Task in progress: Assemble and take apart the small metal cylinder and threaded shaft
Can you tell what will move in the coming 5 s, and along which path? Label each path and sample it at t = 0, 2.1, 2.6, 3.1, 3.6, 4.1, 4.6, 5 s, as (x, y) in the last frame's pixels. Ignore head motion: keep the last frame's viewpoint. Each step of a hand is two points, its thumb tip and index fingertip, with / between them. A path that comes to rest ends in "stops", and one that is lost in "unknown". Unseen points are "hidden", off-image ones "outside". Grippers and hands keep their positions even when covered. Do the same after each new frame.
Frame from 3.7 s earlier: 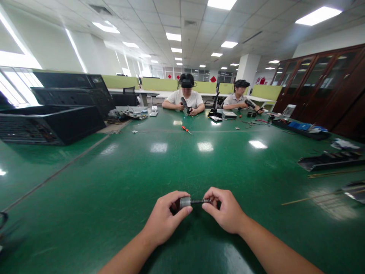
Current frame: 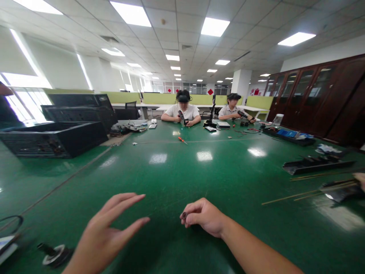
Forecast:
silver metal cylinder with black shaft: (55, 255) (55, 255) (87, 219) (107, 197) (182, 203) stops
small dark metal coil spring: (184, 216) hidden hidden (100, 192) (190, 200) (192, 203) stops
right hand: (184, 223)/(181, 220) (192, 208)/(184, 208) (191, 209)/(184, 209) (191, 207)/(184, 204) (197, 209)/(192, 195) (191, 211)/(188, 205) (191, 209)/(188, 205) (190, 207)/(188, 205)

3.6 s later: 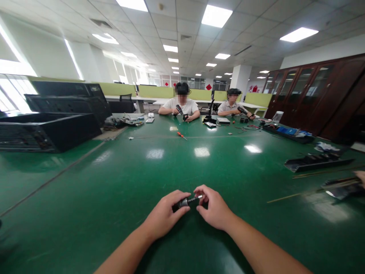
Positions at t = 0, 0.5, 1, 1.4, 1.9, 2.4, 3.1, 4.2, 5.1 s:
right hand: (200, 208)/(194, 194) (194, 210)/(190, 204) (193, 208)/(190, 204) (192, 207)/(189, 204) (194, 206)/(191, 204) (194, 206)/(191, 204) (195, 205)/(193, 203) stops

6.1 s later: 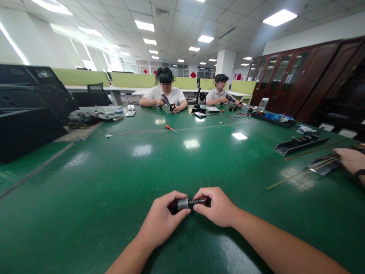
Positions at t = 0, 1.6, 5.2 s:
silver metal cylinder with black shaft: (183, 204) (179, 200) outside
right hand: (196, 208)/(194, 205) (198, 198)/(199, 198) (189, 251)/(178, 237)

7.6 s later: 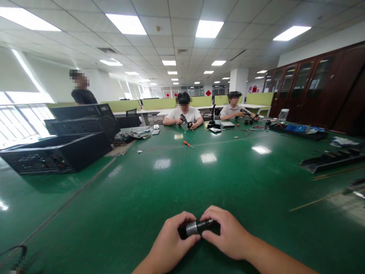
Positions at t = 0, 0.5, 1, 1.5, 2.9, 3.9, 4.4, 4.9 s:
small dark metal coil spring: (204, 225) (206, 224) (206, 223) (207, 221) (207, 220) (207, 218) stops
left hand: (196, 237)/(197, 226) (198, 236)/(200, 226) (199, 234)/(199, 224) (198, 233)/(199, 222) (197, 231)/(196, 219) stops
right hand: (206, 234)/(201, 226) (206, 231)/(203, 228) (205, 229)/(203, 227) (206, 227)/(205, 226) (207, 225)/(205, 225) (208, 223)/(208, 223) stops

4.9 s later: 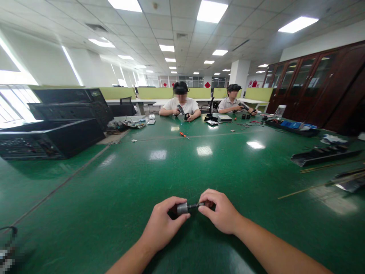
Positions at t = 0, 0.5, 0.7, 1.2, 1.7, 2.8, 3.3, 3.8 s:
silver metal cylinder with black shaft: (182, 209) (181, 208) (182, 208) (181, 207) (180, 205) (131, 206) (105, 234) outside
small dark metal coil spring: (200, 204) (202, 203) (203, 203) (204, 202) (205, 202) (200, 207) (199, 212) (189, 229)
left hand: (187, 214)/(187, 205) (187, 214)/(187, 203) (186, 214)/(187, 203) (186, 213)/(186, 202) (184, 212)/(185, 201) (140, 211)/(136, 201) unknown
right hand: (201, 208)/(200, 208) (202, 208)/(201, 208) (202, 207)/(201, 208) (203, 206)/(202, 207) (204, 206)/(202, 206) (200, 212)/(199, 211) (198, 219)/(197, 216) (191, 238)/(184, 235)

